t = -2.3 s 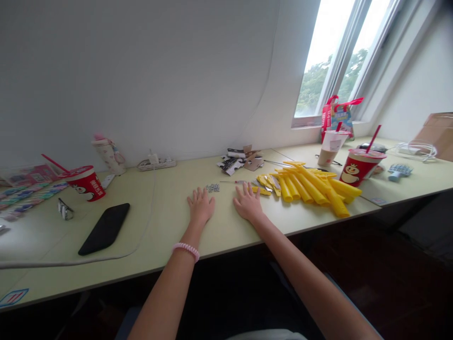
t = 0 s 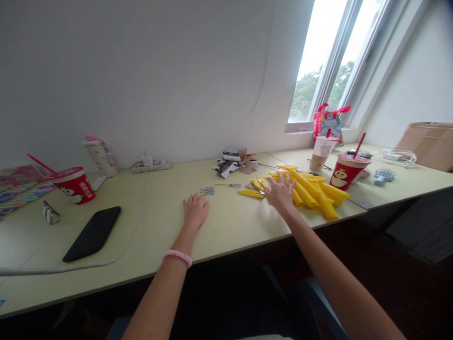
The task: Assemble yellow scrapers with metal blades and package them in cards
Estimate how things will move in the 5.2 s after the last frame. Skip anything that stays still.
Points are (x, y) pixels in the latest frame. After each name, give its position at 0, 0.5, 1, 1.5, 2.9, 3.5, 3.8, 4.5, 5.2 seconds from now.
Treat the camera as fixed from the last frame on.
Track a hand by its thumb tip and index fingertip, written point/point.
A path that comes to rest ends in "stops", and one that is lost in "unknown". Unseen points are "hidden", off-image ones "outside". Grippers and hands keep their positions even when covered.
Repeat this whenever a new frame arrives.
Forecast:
yellow T-shaped scraper handle: (304, 182) (304, 185) (252, 174) (201, 210) (197, 218) (196, 222) (196, 223) (200, 228) (203, 230)
metal scraper blade: hidden hidden hidden hidden hidden (232, 186) (234, 187) (234, 192) (223, 200)
flat yellow blade cover plate: (250, 194) (250, 194) (250, 194) (250, 194) (242, 184) hidden hidden (243, 183) (243, 183)
right hand: (267, 187)/(268, 179) (297, 179)/(299, 174) (253, 178)/(251, 170) (213, 203)/(208, 198) (248, 191)/(247, 191) (232, 185)/(231, 181) (236, 183)/(236, 184) (233, 185)/(232, 187) (223, 198)/(218, 197)

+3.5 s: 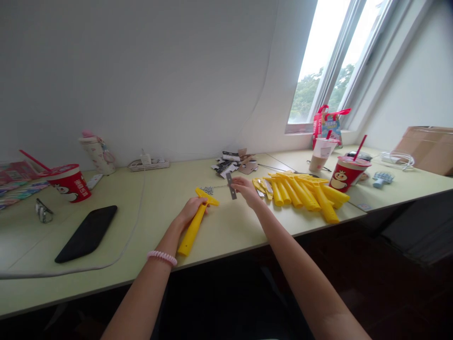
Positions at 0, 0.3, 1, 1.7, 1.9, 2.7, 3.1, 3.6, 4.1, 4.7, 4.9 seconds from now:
yellow T-shaped scraper handle: (195, 223) (195, 224) (198, 229) stops
metal scraper blade: (231, 186) (234, 187) (233, 193) (222, 201) (219, 200) (217, 201) (215, 199) (212, 197) (215, 200) stops
flat yellow blade cover plate: hidden hidden (243, 184) (243, 184) (243, 184) (243, 184) (243, 184) (243, 184) (242, 183) (240, 178) (230, 183)
left hand: (208, 199)/(209, 205) (207, 200)/(209, 207) (213, 204)/(215, 211) (221, 209)/(221, 215) (220, 208)/(220, 215) (217, 201)/(216, 209) (214, 200)/(213, 205) (210, 197)/(208, 201) stops
right hand: (231, 186)/(231, 181) (235, 183)/(235, 184) (233, 186)/(231, 187) (222, 198)/(217, 197) (220, 202)/(216, 201) (218, 202)/(221, 208) (218, 202)/(220, 208) (218, 203)/(221, 209) (243, 184)/(239, 175) (238, 182)/(239, 178) (231, 183)/(233, 181)

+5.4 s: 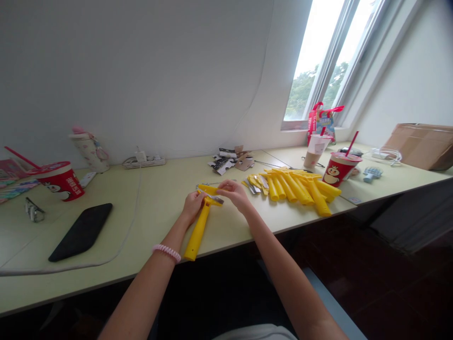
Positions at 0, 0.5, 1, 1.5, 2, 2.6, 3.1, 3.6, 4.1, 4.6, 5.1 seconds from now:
flat yellow blade cover plate: (209, 190) (210, 194) (209, 195) (207, 195) (206, 197) (206, 199) (207, 199) (212, 199) (208, 195) (208, 195) (215, 200)
left hand: (206, 194)/(207, 196) (205, 192)/(205, 196) (203, 193)/(203, 197) (199, 191)/(202, 193) (198, 192)/(201, 194) (199, 193)/(201, 195) (199, 193)/(202, 196) (208, 189)/(209, 195) (211, 194)/(210, 199) (211, 196)/(210, 199) (216, 200)/(216, 202)
right hand: (218, 191)/(220, 188) (213, 197)/(213, 197) (212, 198)/(212, 200) (211, 198)/(211, 201) (210, 200)/(212, 199) (210, 202)/(212, 197) (211, 202)/(211, 198) (213, 198)/(214, 193) (211, 197)/(213, 194) (212, 198)/(213, 194) (215, 193)/(211, 184)

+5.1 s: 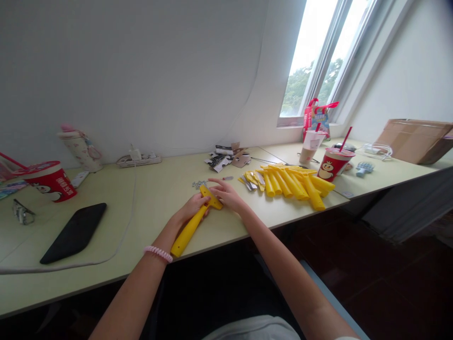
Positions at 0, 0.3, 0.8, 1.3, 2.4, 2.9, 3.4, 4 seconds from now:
yellow T-shaped scraper handle: (193, 224) (193, 224) (193, 224) (193, 224) (195, 208) (196, 209) (197, 210) (180, 211)
flat yellow blade cover plate: (211, 197) (213, 199) (213, 200) (212, 199) (183, 189) (185, 188) (188, 188) (176, 190)
left hand: (212, 197)/(212, 199) (215, 199)/(214, 202) (216, 198)/(214, 203) (215, 198)/(215, 201) (186, 190)/(186, 190) unknown
right hand: (211, 190)/(207, 182) (209, 191)/(205, 186) (210, 192)/(203, 189) (208, 192)/(203, 189) (212, 187)/(209, 186) (181, 221)/(180, 220) (188, 193)/(187, 193) (205, 186)/(201, 186)

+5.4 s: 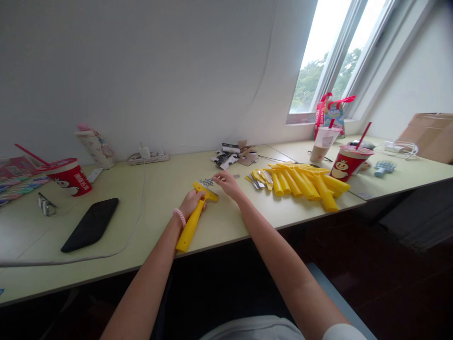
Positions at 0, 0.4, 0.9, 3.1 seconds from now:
flat yellow blade cover plate: (206, 192) (205, 191) (198, 187) (203, 189)
small silver screw: (213, 178) (201, 187) hidden hidden
right hand: (213, 179)/(212, 180) (202, 187)/(202, 187) (215, 181)/(212, 182) unknown

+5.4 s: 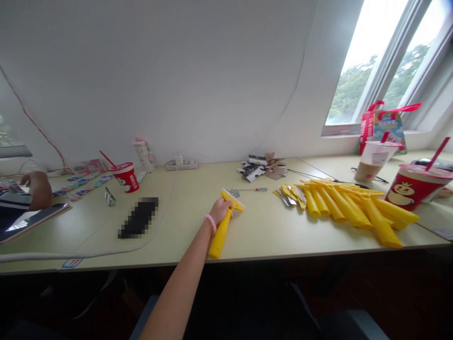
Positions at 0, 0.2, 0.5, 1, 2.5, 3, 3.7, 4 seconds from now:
flat yellow blade cover plate: (233, 200) (233, 199) (233, 199) (232, 200) (217, 193) (219, 194) (228, 197) (231, 197)
left hand: (233, 201)/(231, 204) (233, 201)/(231, 204) (233, 202)/(232, 204) (233, 201)/(232, 204) (218, 194)/(218, 197) (221, 195)/(221, 198) (229, 197)/(229, 201) (230, 196)/(226, 199)

